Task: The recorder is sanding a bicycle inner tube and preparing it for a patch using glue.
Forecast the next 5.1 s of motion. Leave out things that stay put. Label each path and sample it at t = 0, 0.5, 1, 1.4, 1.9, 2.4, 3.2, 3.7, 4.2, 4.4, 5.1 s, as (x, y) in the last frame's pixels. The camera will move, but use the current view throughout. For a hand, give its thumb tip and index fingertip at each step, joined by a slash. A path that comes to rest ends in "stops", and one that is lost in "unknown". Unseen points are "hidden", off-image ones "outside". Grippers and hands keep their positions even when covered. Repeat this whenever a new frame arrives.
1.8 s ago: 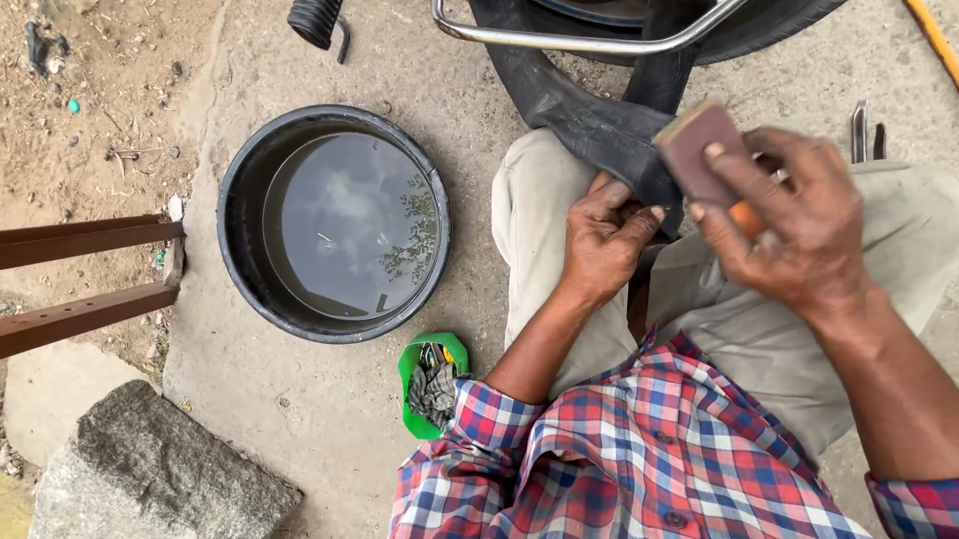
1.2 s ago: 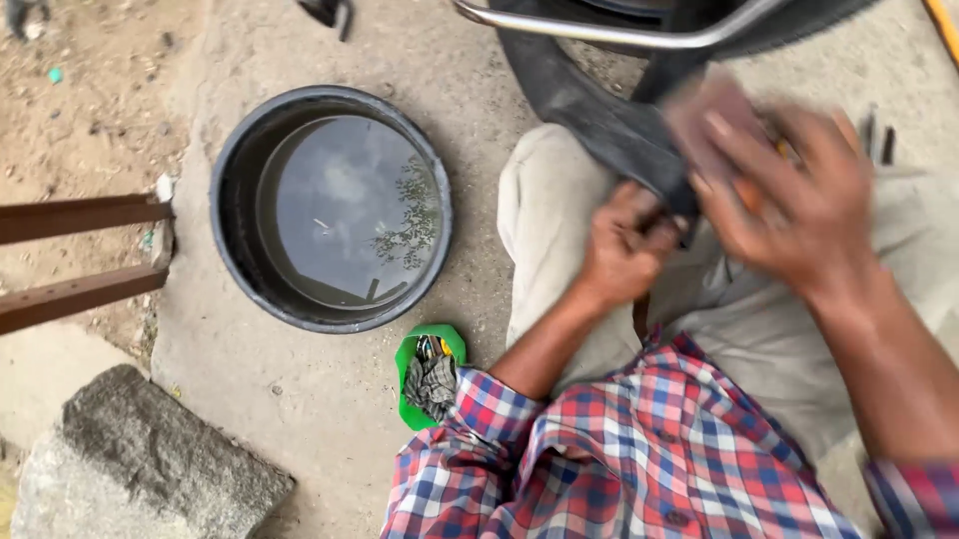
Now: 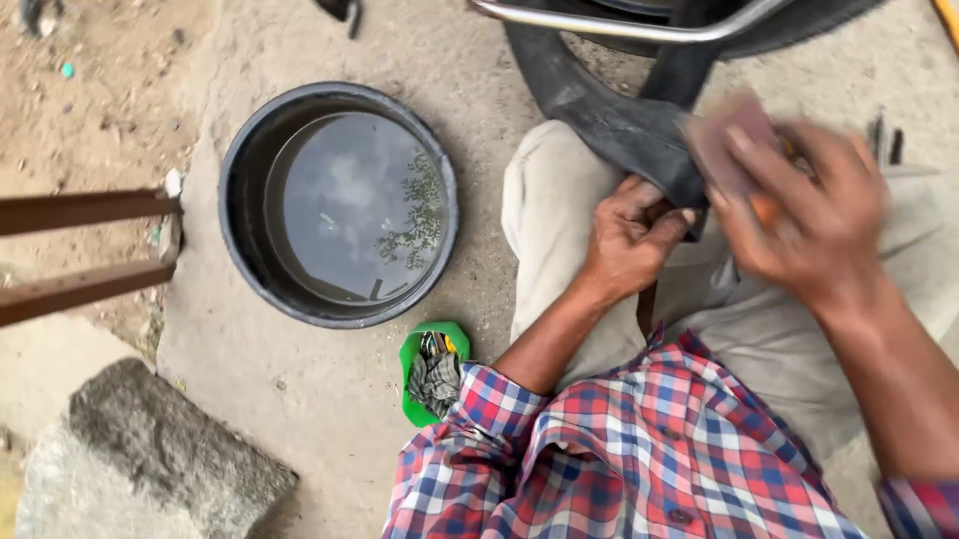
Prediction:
black rubber inner tube: (637, 138) (620, 138) (613, 147) (599, 142) (599, 143) (610, 138) (635, 148) (603, 140) (621, 147) (643, 147) (632, 159)
wooden sandpaper block: (740, 159) (703, 116) (678, 91) (648, 91) (698, 67) (718, 148) (802, 94) (674, 103) (708, 98) (751, 181) (808, 128)
left hand: (680, 215)/(692, 191) (679, 209)/(677, 211) (674, 222)/(678, 200) (662, 216)/(665, 192) (642, 201)/(643, 184) (657, 202)/(658, 180) (660, 219)/(661, 186) (660, 219)/(667, 205) (670, 219)/(674, 201) (680, 228)/(684, 206) (673, 240)/(672, 203)
right hand: (719, 188)/(732, 138) (691, 159)/(704, 113) (682, 138)/(696, 95) (652, 136)/(657, 88) (651, 141)/(653, 91) (701, 179)/(703, 130) (780, 153)/(805, 89) (678, 153)/(696, 108) (714, 148)/(732, 99) (732, 214)/(745, 168) (780, 179)/(807, 128)

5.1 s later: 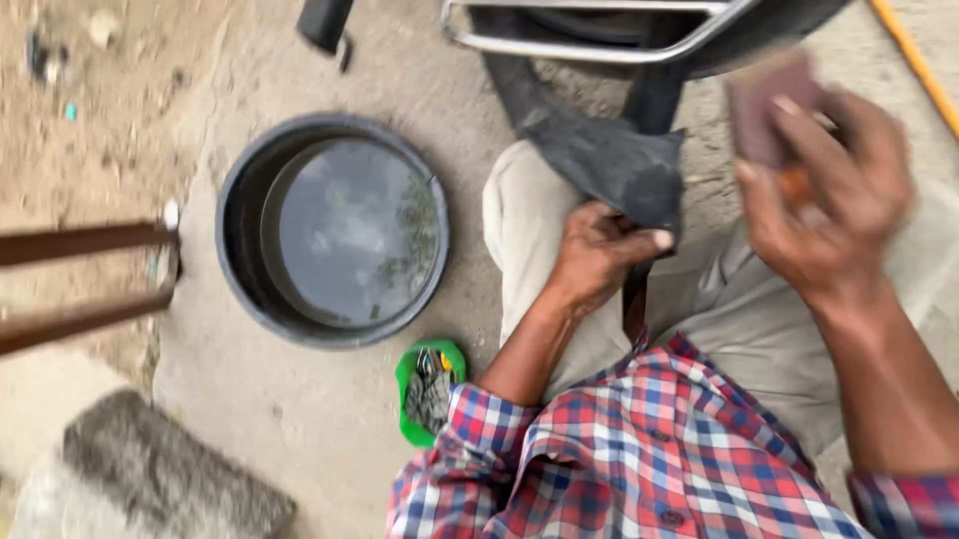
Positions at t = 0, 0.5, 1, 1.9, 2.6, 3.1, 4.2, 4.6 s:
black rubber inner tube: (614, 162) (597, 143) (626, 154) (623, 157) (600, 152) (619, 145) (612, 137) (625, 132)
wooden sandpaper block: (779, 120) (674, 77) (786, 130) (772, 165) (709, 173) (718, 118) (780, 111) (757, 96)
left hand: (661, 238)/(657, 202) (655, 217)/(657, 203) (666, 226)/(670, 210) (654, 225)/(654, 199) (652, 217)/(654, 203) (671, 225)/(676, 201) (662, 211)/(663, 193) (668, 211)/(672, 193)
right hand: (758, 171)/(777, 120) (690, 160)/(702, 115) (746, 185)/(763, 134) (729, 201)/(758, 153) (689, 196)/(703, 150) (709, 170)/(741, 125) (729, 168)/(757, 110) (728, 157)/(764, 104)

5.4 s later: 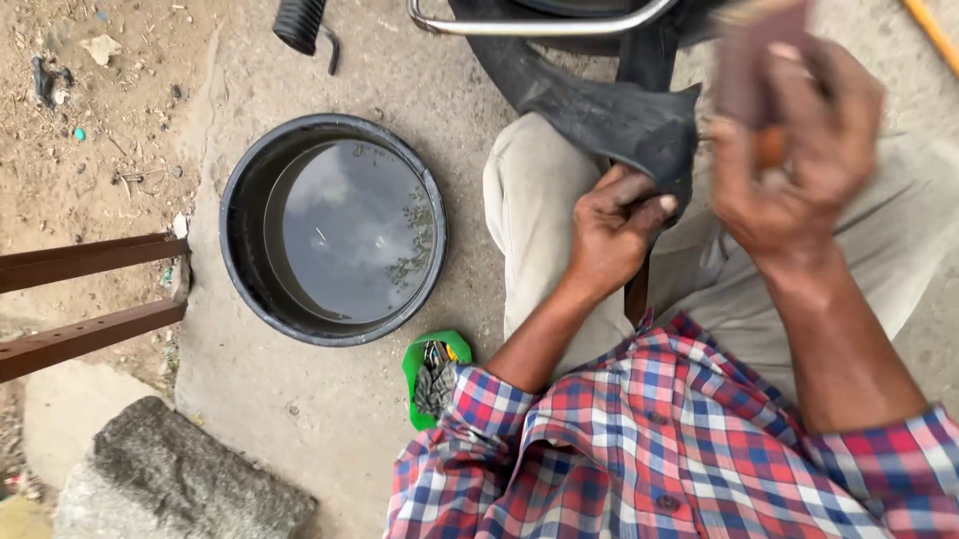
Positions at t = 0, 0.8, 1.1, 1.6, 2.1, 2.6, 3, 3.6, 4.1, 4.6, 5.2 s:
black rubber inner tube: (629, 126) (593, 117) (569, 119) (558, 116) (585, 110) (589, 116) (596, 118) (597, 119) (588, 120) (554, 129) (585, 121)
wooden sandpaper block: (761, 72) (668, 56) (647, 137) (600, 61) (698, 7) (666, 149) (690, 155) (687, 15) (676, 105) (576, 74) (678, 145)
left hand: (667, 201)/(669, 192) (647, 196)/(648, 188) (633, 200)/(641, 183) (638, 193)/(628, 190) (639, 188)/(629, 174) (648, 197)/(642, 183) (650, 194)/(650, 174) (644, 197)/(636, 196) (645, 191)/(637, 153) (618, 188)/(622, 162) (639, 191)/(641, 164)
right hand: (730, 113)/(773, 67) (678, 120)/(701, 59) (638, 171)/(641, 125) (621, 102)/(625, 54) (690, 83)/(691, 25) (670, 182)/(676, 134) (677, 184)/(688, 130) (693, 83)/(701, 25) (672, 140)/(683, 89) (597, 122)/(595, 75) (674, 171)/(669, 127)

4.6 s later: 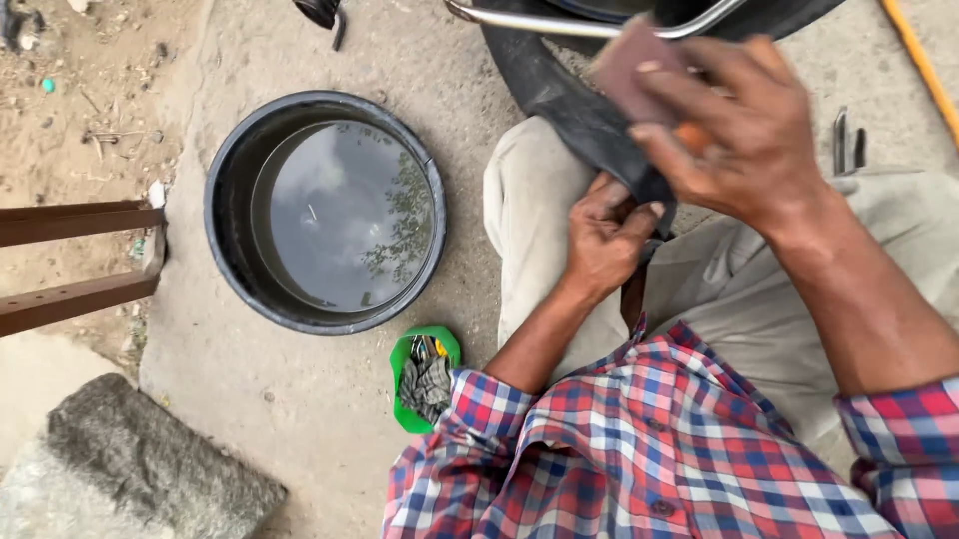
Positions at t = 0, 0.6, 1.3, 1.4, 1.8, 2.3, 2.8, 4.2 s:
black rubber inner tube: (602, 135) (634, 133) (655, 153) (662, 149) (652, 146) (626, 153) (624, 144) (608, 139)
wooden sandpaper block: (650, 84) (737, 177) (790, 144) (768, 196) (748, 193) (692, 132) (706, 87) (703, 147)
left hand: (655, 208)/(665, 183) (673, 215)/(681, 188) (681, 228)/(688, 199) (688, 232)/(695, 211) (681, 230)/(692, 202) (681, 238)/(691, 216) (667, 223)/(675, 201) (651, 213)/(654, 191)
right hand: (657, 138)/(672, 89) (724, 202)/(733, 158) (752, 184)/(775, 134) (751, 215)/(763, 174) (728, 223)/(743, 176) (698, 174)/(713, 128) (712, 149)/(732, 96) (689, 177)/(695, 137)

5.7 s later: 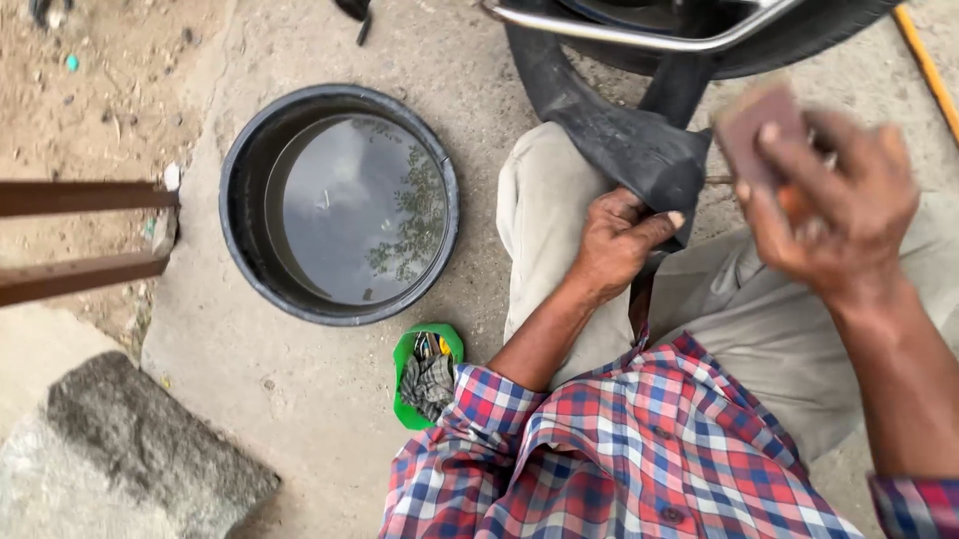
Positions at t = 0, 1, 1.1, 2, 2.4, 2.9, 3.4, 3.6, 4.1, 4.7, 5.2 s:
black rubber inner tube: (638, 147) (623, 149) (621, 144) (644, 144) (640, 139) (631, 137) (610, 121) (639, 137) (650, 145) (614, 133) (618, 138)
wooden sandpaper block: (766, 144) (711, 123) (710, 89) (767, 211) (708, 231) (706, 207) (677, 176) (756, 143) (715, 235) (680, 142) (698, 105)
left hand: (676, 218)/(683, 194) (677, 219)/(683, 217) (679, 225)/(686, 207) (683, 243)/(683, 197) (668, 237)/(672, 206) (661, 235)/(665, 214) (649, 230)/(658, 206) (666, 234)/(672, 207) (668, 244)/(676, 215) (657, 244)/(672, 217) (653, 230)/(656, 195)
right hand: (737, 178)/(754, 130) (702, 169)/(717, 123) (708, 143)/(728, 95) (767, 221)/(794, 163) (690, 258)/(708, 215) (682, 239)/(691, 200) (672, 216)/(678, 179) (723, 197)/(737, 155) (712, 235)/(730, 191) (677, 181)/(691, 140) (689, 157)/(711, 118)

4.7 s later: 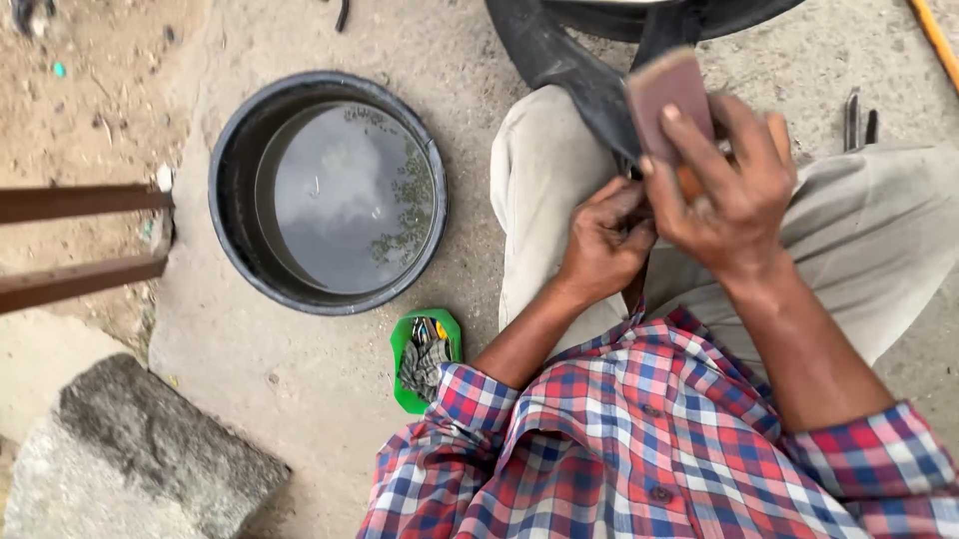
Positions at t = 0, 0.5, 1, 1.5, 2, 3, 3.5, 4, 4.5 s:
black rubber inner tube: (605, 108) (609, 113) (618, 103) (616, 98) (589, 95) (569, 137) (560, 152) (563, 126) (568, 126)
wooden sandpaper block: (671, 117) (691, 75) (712, 128) (667, 183) (652, 117) (669, 159) (652, 149) (688, 152) (679, 145)
left hand: (649, 224)/(665, 196) (645, 209)/(648, 173) (640, 206)/(638, 159) (638, 206)/(642, 167) (647, 213)/(651, 173) (451, 137)/(499, 142) (481, 147)/(484, 136) (462, 84)/(465, 66) (490, 126)/(490, 125)
right hand: (669, 158)/(683, 114) (682, 132)/(704, 89) (686, 156)/(700, 106) (654, 214)/(656, 169) (648, 153)/(655, 110) (682, 155)/(696, 90) (646, 162)/(666, 111) (691, 160)/(720, 87) (670, 153)/(704, 107)

